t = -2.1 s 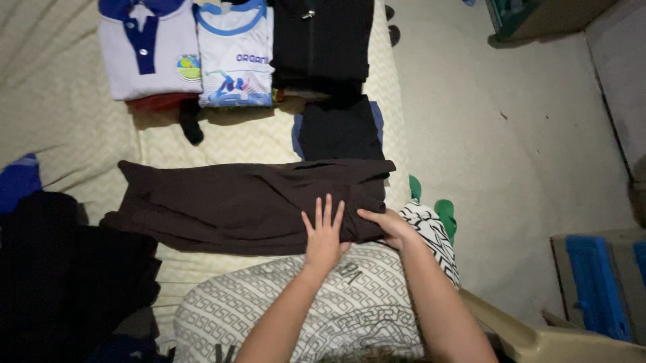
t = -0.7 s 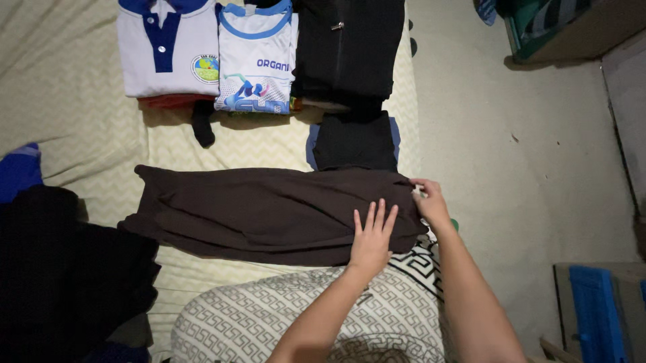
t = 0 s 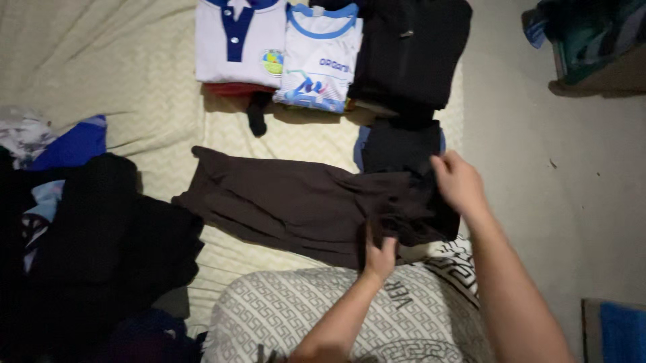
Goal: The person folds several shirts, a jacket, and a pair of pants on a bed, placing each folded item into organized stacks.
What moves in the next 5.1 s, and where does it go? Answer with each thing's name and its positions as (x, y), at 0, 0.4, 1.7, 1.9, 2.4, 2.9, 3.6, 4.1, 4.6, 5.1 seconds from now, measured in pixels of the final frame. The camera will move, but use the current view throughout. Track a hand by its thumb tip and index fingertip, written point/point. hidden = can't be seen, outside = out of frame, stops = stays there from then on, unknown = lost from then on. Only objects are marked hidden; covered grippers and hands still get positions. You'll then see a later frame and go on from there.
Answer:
brown zip jacket: (308, 207) (290, 205) (278, 199) (285, 203) (287, 208) (297, 204) (279, 208) (282, 202) (286, 205) (299, 174)
left hand: (395, 238)/(381, 220) (305, 220)/(301, 229) (298, 221)/(275, 219) (330, 205)/(323, 189) (321, 201)/(317, 184) (280, 203)/(300, 195) (251, 230)/(238, 214) (257, 222)/(242, 200) (285, 201)/(269, 195) (266, 183)/(285, 176)
right hand: (432, 161)/(440, 168) (325, 180)/(327, 174) (329, 179)/(329, 165) (323, 197)/(320, 176) (345, 236)/(353, 227) (301, 232)/(308, 200) (307, 181)/(318, 163) (262, 182)/(260, 157) (316, 206)/(334, 202) (294, 225)/(271, 193)

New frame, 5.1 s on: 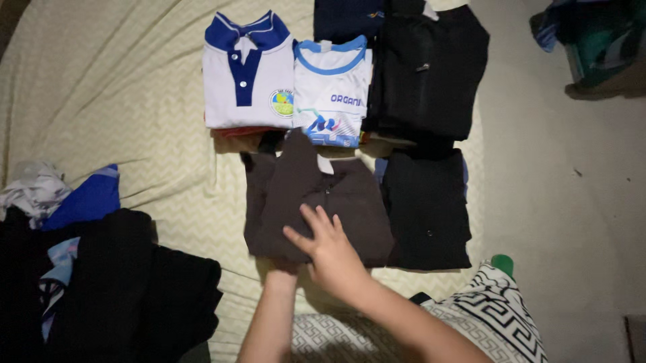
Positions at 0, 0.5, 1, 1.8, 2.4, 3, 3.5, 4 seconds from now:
brown zip jacket: (317, 209) (325, 230) (321, 225) (407, 132) (440, 50) (429, 58) (447, 60) (447, 60)
left hand: (281, 215)/(299, 205) (282, 213)/(273, 221) (284, 216)/(268, 220) (359, 155)/(341, 122) (430, 49)/(438, 10) (421, 60)/(412, 26) (307, 191)/(282, 163) (206, 292)/(159, 271)
right hand: (317, 264)/(291, 233) (357, 223)/(368, 207) (342, 218)/(370, 192) (448, 156)/(457, 124) (458, 74)/(476, 56) (421, 67)/(433, 41) (396, 111)/(419, 79) (247, 252)/(250, 247)

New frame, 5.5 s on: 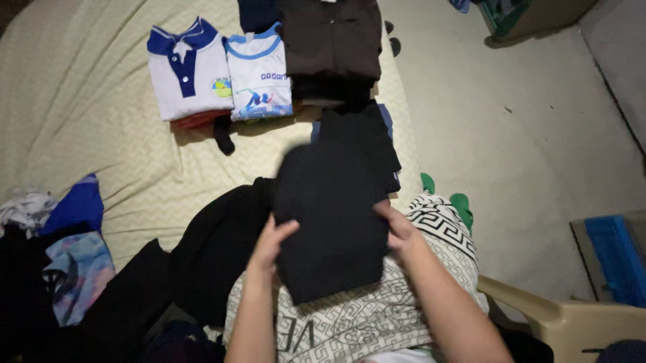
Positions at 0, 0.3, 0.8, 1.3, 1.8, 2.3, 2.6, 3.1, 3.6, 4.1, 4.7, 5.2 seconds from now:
folded black pants: (331, 222) (348, 235) (368, 204) (381, 217) (366, 212) (312, 210) (316, 192) (355, 192) (362, 192) (321, 173) (188, 82) (184, 76)
loose black garment: (214, 252) (214, 252) (214, 252) (232, 228) (216, 240) (220, 225) (220, 225) (233, 246) (243, 249) stops
left hand: (292, 223)/(297, 206) (316, 244)/(309, 216) (318, 215)/(306, 204) (296, 215)/(294, 197) (245, 228)/(222, 205) (274, 214)/(293, 217) (272, 186)/(275, 184) (277, 212)/(254, 187) (322, 189)/(306, 185) (282, 188)/(276, 168) (175, 97)/(149, 78) (220, 150)/(196, 133)
right hand: (383, 204)/(353, 196) (381, 218)/(374, 202) (392, 199)/(395, 191) (398, 211)/(398, 194) (381, 201)/(377, 184) (325, 196)/(323, 180) (335, 183)/(337, 171) (370, 183)/(372, 168) (380, 186)/(379, 173) (344, 170)/(347, 159) (215, 97)/(226, 79) (245, 151)/(244, 135)

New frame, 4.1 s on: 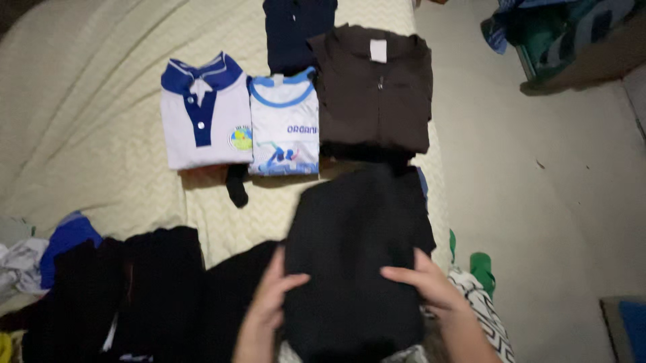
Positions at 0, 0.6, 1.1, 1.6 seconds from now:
folded black pants: (353, 267) (195, 123) stops
loose black garment: (237, 297) (237, 297) (237, 297) (246, 286)
left hand: (304, 277)/(295, 241) (180, 141)/(150, 117) (228, 203)/(202, 182) (253, 259)/(240, 257)
right hand: (383, 268)/(382, 241) (226, 141)/(241, 117) (257, 207)/(258, 188) (279, 273)/(278, 249)

